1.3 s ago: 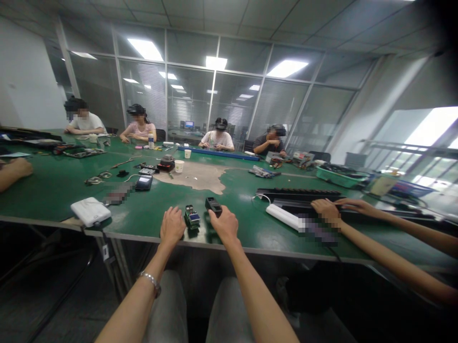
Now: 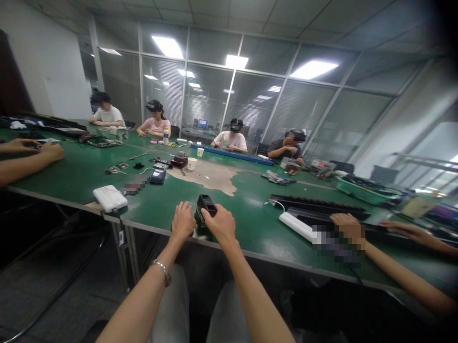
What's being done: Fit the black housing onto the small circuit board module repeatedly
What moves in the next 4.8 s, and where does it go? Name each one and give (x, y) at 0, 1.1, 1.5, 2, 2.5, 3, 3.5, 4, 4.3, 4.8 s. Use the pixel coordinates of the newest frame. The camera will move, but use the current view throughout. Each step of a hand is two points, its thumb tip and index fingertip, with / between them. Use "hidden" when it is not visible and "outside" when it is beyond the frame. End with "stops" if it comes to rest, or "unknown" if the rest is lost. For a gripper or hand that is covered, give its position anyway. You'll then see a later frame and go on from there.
black plastic housing: (207, 205) (205, 211) (215, 198) (225, 209) (223, 212) (214, 203) (204, 208) (204, 210) (204, 209) (221, 197)
right hand: (206, 210)/(212, 211) (203, 216)/(211, 219) (214, 202)/(220, 206) (225, 211)/(231, 216) (221, 217)/(235, 212) (215, 206)/(221, 206) (203, 212)/(211, 213) (202, 216)/(210, 217) (202, 214)/(210, 216) (220, 200)/(225, 201)

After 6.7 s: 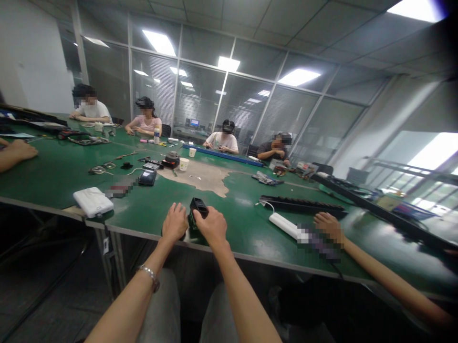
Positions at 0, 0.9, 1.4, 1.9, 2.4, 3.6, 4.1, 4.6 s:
black plastic housing: (199, 208) (197, 213) (211, 202) (214, 212) (212, 214) (201, 206) (197, 213) (196, 215)
right hand: (198, 211)/(206, 213) (194, 217)/(203, 218) (210, 206)/(216, 206) (213, 215)/(220, 215) (220, 219)/(227, 215) (199, 213)/(207, 213) (195, 225)/(205, 219) (195, 221)/(203, 221)

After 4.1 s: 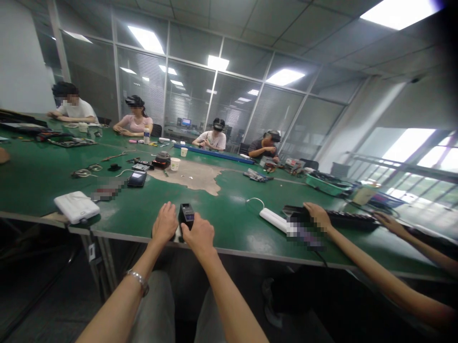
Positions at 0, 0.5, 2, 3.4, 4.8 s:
black plastic housing: (187, 213) (187, 215) (203, 213) (197, 203) (187, 216)
right hand: (185, 225)/(195, 219) (185, 222)/(193, 221) (202, 217)/(211, 213) (197, 208)/(205, 202) (186, 222)/(193, 216)

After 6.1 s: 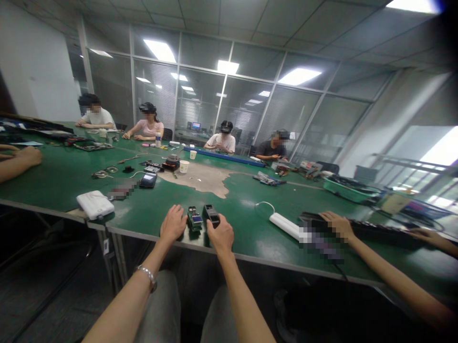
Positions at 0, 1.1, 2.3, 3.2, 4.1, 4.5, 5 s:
black plastic housing: (211, 215) (204, 206) (195, 217) (195, 209) (211, 214) stops
right hand: (212, 219)/(215, 211) (207, 212)/(216, 206) (194, 222)/(204, 215) (195, 213)/(201, 214) (210, 217)/(217, 214) (211, 222)/(226, 213) (212, 220)/(222, 212)

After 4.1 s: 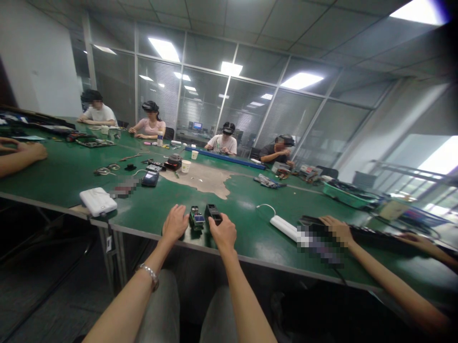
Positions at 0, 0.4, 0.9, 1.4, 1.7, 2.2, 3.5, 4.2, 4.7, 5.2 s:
black plastic housing: (213, 214) (214, 217) (214, 215) (204, 206) (198, 210) (196, 215) (218, 213) (216, 217) (210, 206) (198, 210)
right hand: (213, 218)/(220, 215) (214, 222)/(228, 214) (215, 221)/(224, 213) (204, 210)/(211, 203) (198, 213)/(204, 207) (194, 221)/(205, 213) (217, 217)/(224, 215) (215, 225)/(229, 215) (211, 210)/(218, 204) (197, 214)/(202, 209)

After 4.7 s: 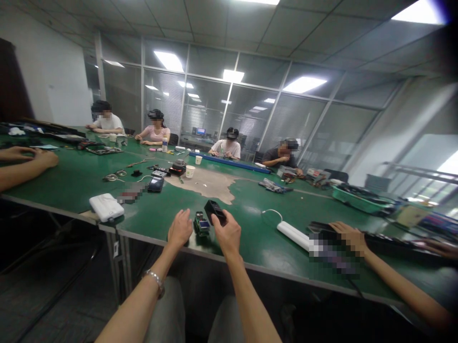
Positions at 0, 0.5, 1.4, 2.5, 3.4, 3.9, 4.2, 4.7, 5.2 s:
black plastic housing: (215, 212) (203, 215) (203, 221) (222, 219) (219, 216) (203, 215) (202, 221) (202, 221) (212, 205)
right hand: (216, 216)/(223, 210) (202, 220)/(208, 215) (201, 226)/(208, 226) (222, 224)/(228, 221) (220, 222)/(227, 217) (203, 221)/(209, 218) (202, 228)/(208, 226) (202, 228)/(208, 227) (212, 212)/(217, 208)

